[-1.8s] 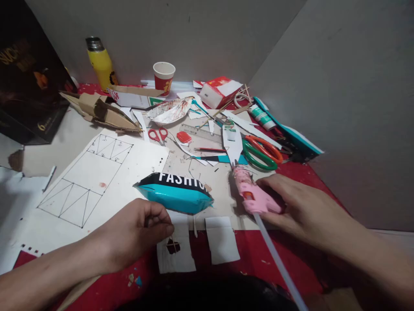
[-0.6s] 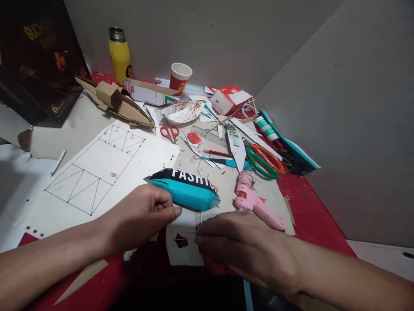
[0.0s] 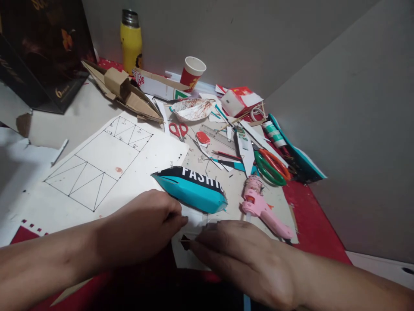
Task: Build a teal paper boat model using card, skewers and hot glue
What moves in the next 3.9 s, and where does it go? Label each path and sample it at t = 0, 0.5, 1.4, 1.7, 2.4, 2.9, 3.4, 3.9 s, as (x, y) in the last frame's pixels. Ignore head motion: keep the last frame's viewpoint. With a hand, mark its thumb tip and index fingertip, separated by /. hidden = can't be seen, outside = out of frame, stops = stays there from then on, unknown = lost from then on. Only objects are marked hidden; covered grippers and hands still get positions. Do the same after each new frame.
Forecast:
teal paper boat hull: (191, 189) (191, 189) (191, 189) (191, 189) (191, 189) (195, 189) (197, 187) (192, 177)
teal and white card canopy with window: (190, 238) (190, 238) (190, 238) (190, 238) (190, 238) (190, 238) (186, 228) (193, 210)
left hand: (184, 218)/(167, 234) (173, 223)/(170, 230) (178, 220)/(169, 232) (177, 220)/(169, 230) (177, 219)/(171, 232) (174, 205)/(162, 204) (175, 197)/(204, 169) (190, 187)/(193, 165)
right hand: (207, 255)/(192, 252) (209, 254)/(191, 249) (197, 244)/(184, 246) (199, 245)/(183, 245) (205, 246)/(188, 244) (237, 255)/(228, 241) (214, 262)/(211, 258) (221, 216)/(221, 227)

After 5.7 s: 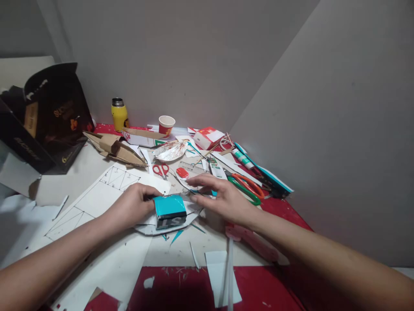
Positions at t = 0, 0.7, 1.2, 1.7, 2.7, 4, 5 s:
teal paper boat hull: (169, 223) (170, 228) (171, 229) (163, 215) (152, 168) (154, 176) (168, 214)
teal and white card canopy with window: (170, 210) (173, 212) (173, 214) (163, 201) (147, 163) (139, 161) (178, 200)
left hand: (162, 205)/(168, 206) (158, 212)/(163, 214) unknown
right hand: (193, 195)/(186, 184) (174, 205)/(171, 209) (173, 206)/(169, 210) (181, 192)/(176, 183) (145, 189)/(153, 161) (185, 184)/(179, 165) (179, 184)/(171, 188)

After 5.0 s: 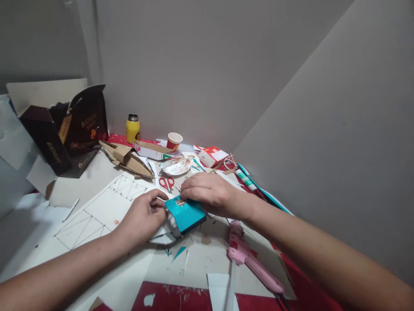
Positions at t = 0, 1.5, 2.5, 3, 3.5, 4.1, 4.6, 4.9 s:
teal paper boat hull: (173, 227) (171, 236) (162, 215) (161, 218) (162, 219) (179, 225) (187, 227) (174, 221)
teal and white card canopy with window: (186, 213) (177, 218) (166, 202) (168, 205) (169, 205) (182, 218) (192, 223) (180, 209)
left hand: (169, 210)/(172, 205) (168, 217)/(175, 214) (169, 205)/(169, 205) (169, 209)/(171, 206) (167, 208)/(170, 207) (172, 222)/(179, 197) (175, 223)/(184, 200) (166, 212)/(183, 197)
right hand: (189, 198)/(181, 201) (182, 207)/(178, 211) (179, 213)/(173, 212) (180, 217)/(181, 216) (180, 217)/(182, 214) (193, 217)/(200, 220) (198, 214)/(199, 221) (213, 213)/(195, 200)

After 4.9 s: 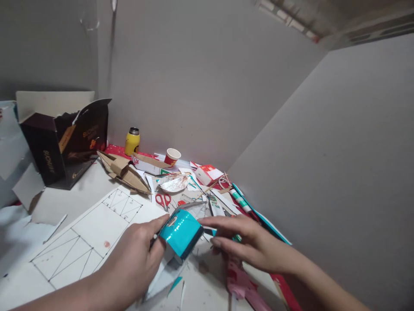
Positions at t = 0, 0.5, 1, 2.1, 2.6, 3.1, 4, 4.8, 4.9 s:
teal paper boat hull: (175, 246) (171, 274) (171, 281) (171, 286) (170, 289) (165, 282) (156, 204) (182, 214) (188, 222)
teal and white card canopy with window: (181, 233) (181, 256) (183, 264) (184, 268) (181, 273) (173, 268) (155, 199) (182, 206) (185, 216)
left hand: (166, 235)/(185, 219) (166, 245)/(174, 259) (160, 252)/(168, 260) (154, 255)/(158, 264) (154, 258)/(159, 267) unknown
right hand: (216, 239)/(197, 223) (186, 239)/(180, 238) (182, 243)/(181, 250) (179, 248)/(177, 252) (178, 250)/(173, 253) (177, 249)/(176, 255) (167, 241)/(174, 205) (202, 241)/(189, 219) (209, 248)/(193, 230)

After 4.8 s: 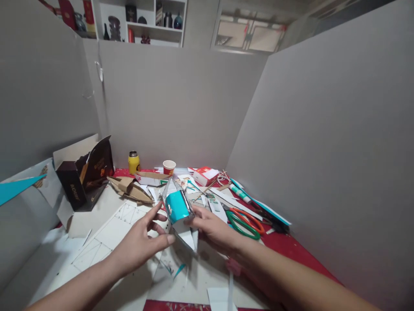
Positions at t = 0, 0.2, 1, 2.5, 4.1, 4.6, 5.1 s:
pink hot glue gun: (235, 266) (235, 266) (235, 266) (236, 261) hidden hidden (262, 229)
teal paper boat hull: (179, 214) (186, 220) (174, 244) (159, 222) stops
teal and white card canopy with window: (178, 207) (183, 215) (170, 243) (160, 222) stops
left hand: (172, 232)/(164, 203) (158, 221)/(155, 201) (154, 210)/(158, 204) (138, 214)/(135, 210) (125, 188)/(129, 187) (123, 191)/(127, 188) (124, 198)/(122, 200)
right hand: (184, 225)/(176, 213) (190, 230)/(180, 220) (185, 252)/(171, 238) (249, 274)/(242, 255) unknown

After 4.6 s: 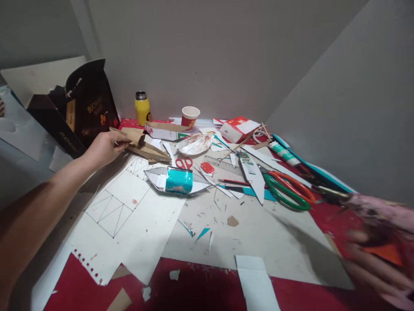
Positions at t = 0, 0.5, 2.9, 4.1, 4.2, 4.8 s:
pink hot glue gun: hidden (397, 219) (248, 229) (250, 230) (232, 227) (221, 225)
small red and brown card piece: hidden (122, 148) (181, 196) (188, 220) (183, 223) hidden
left hand: (127, 145)/(132, 141) (125, 154)/(123, 156) (171, 215)/(184, 208) (189, 212)/(190, 215) (185, 213)/(188, 223) (179, 218)/(180, 220)

